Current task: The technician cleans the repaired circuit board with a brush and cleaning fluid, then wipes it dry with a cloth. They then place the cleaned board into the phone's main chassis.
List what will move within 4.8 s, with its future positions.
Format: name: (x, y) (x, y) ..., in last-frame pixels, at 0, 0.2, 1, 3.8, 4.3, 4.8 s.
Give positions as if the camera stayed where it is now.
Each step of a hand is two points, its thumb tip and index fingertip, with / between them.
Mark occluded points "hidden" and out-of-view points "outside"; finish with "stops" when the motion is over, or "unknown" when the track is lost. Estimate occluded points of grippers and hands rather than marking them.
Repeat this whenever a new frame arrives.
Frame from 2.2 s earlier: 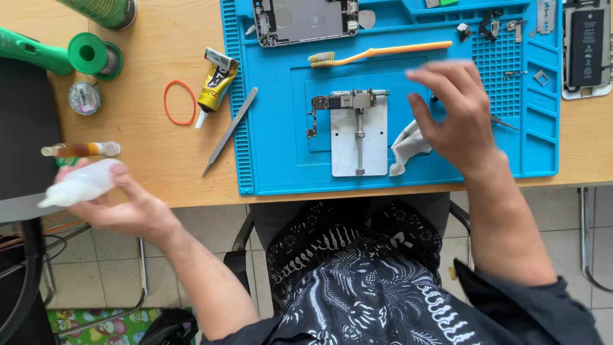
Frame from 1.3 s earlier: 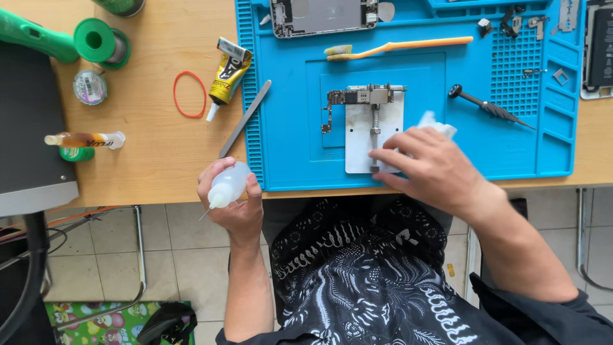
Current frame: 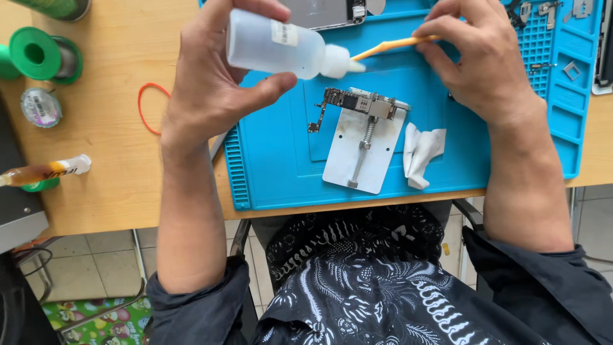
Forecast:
translucent squeeze bottle with needle tip: (284, 48) (286, 52) (277, 37) (298, 40) (273, 41) (281, 25)
orange toothbrush: (395, 44) (437, 8) (479, 26) (437, 57) (401, 66) (409, 55)
left hand: (298, 77)/(276, 12) (312, 88)/outside (315, 64)/(288, 13) (334, 76)/outside (307, 64)/outside (253, 11)/outside
right hand: (417, 38)/(421, 28) (463, 12)/(464, 4) (495, 27)/(490, 21) (439, 59)/(461, 39) (404, 74)/(420, 44) unknown

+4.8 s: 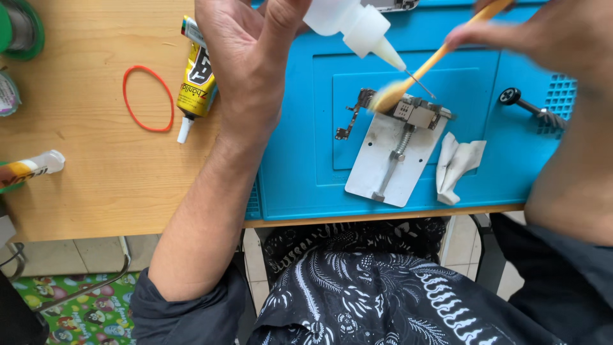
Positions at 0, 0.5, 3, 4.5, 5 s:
translucent squeeze bottle with needle tip: (337, 11) (346, 22) (350, 30) (336, 10) (330, 8)
orange toothbrush: (454, 48) (462, 35) hidden (434, 60) (456, 43)
left hand: outside (345, 9)/outside (380, 62)/outside (336, 8)/outside (347, 21)/outside

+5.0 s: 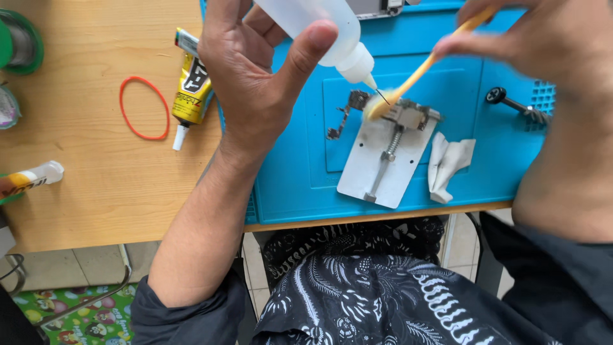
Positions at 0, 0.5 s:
translucent squeeze bottle with needle tip: (314, 21) (328, 34)
left hand: (331, 33)/outside (355, 59)/outside

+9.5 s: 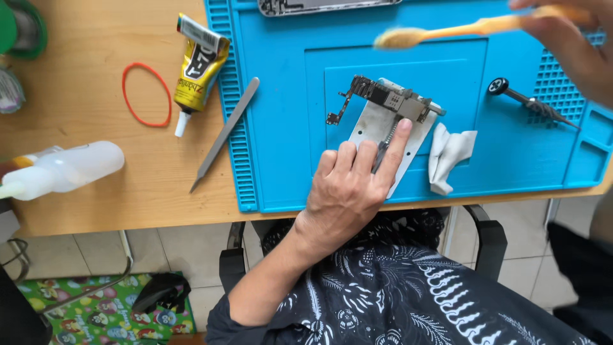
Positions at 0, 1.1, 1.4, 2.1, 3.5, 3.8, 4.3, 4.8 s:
orange toothbrush: (493, 24) (474, 126) (442, 97) (493, 53) (489, 93) (489, 95) (478, 98) (472, 101)
silver metal board holder: (390, 142) (389, 144) (388, 143) (391, 145) (370, 150) (368, 150) (366, 151) (364, 147)
phone circuit board: (387, 98) (388, 97) (389, 98) (390, 96) (385, 106) (381, 104) (368, 111) (367, 111)
white wiping cloth: (448, 155) (448, 155) (448, 155) (448, 155) (364, 144) (359, 140) (356, 153) (349, 150)
left hand: (374, 149)/(406, 122) (387, 147)/(409, 121) (387, 145)/(408, 119) (390, 149)/(409, 124) (354, 154)/(359, 154) (351, 140)/(343, 151) (352, 152)/(336, 163) (336, 154)/(340, 168)
right hand: (541, 44)/(522, 18) (502, 132)/(477, 114) (485, 109)/(453, 91) (509, 77)/(502, 53) (501, 123)/(510, 108) (506, 126)/(513, 110) (500, 138)/(502, 122) (514, 131)/(505, 129)

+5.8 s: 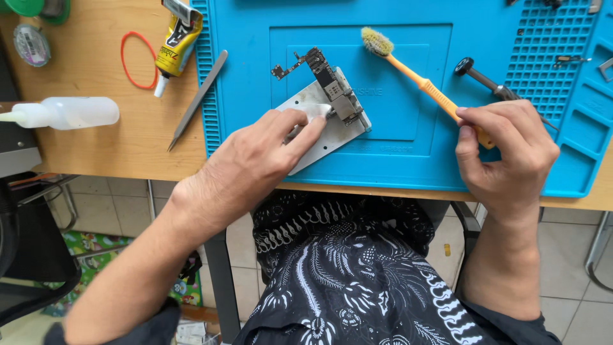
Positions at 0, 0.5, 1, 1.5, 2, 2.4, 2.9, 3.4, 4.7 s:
silver metal board holder: (318, 127) (317, 126) (318, 128) (318, 126) (322, 125) (317, 126) (325, 129) (323, 130) (359, 119)
phone circuit board: (329, 84) (329, 84) (330, 89) (331, 89) (334, 86) (329, 84) (336, 86) (333, 87) (313, 112)
white wiping cloth: (318, 113) (321, 111) hidden hidden hidden (315, 115) (332, 121) (321, 116) (352, 135)
left hand: (294, 136)/(313, 124) (286, 126)/(308, 132) (299, 118)/(296, 136) (303, 124)/(296, 137) (292, 129)/(298, 138) (288, 123)/(299, 130) (316, 125)/(303, 131) (304, 123)/(304, 135) (387, 230)/(389, 215)
right hand: (468, 117)/(460, 114) (477, 119)/(460, 117) (468, 121)/(461, 120) (471, 126)/(456, 122) (478, 131)/(465, 105) (476, 122)/(455, 115) (477, 121)/(459, 118) (482, 128)/(465, 112) (344, 54)/(346, 55)

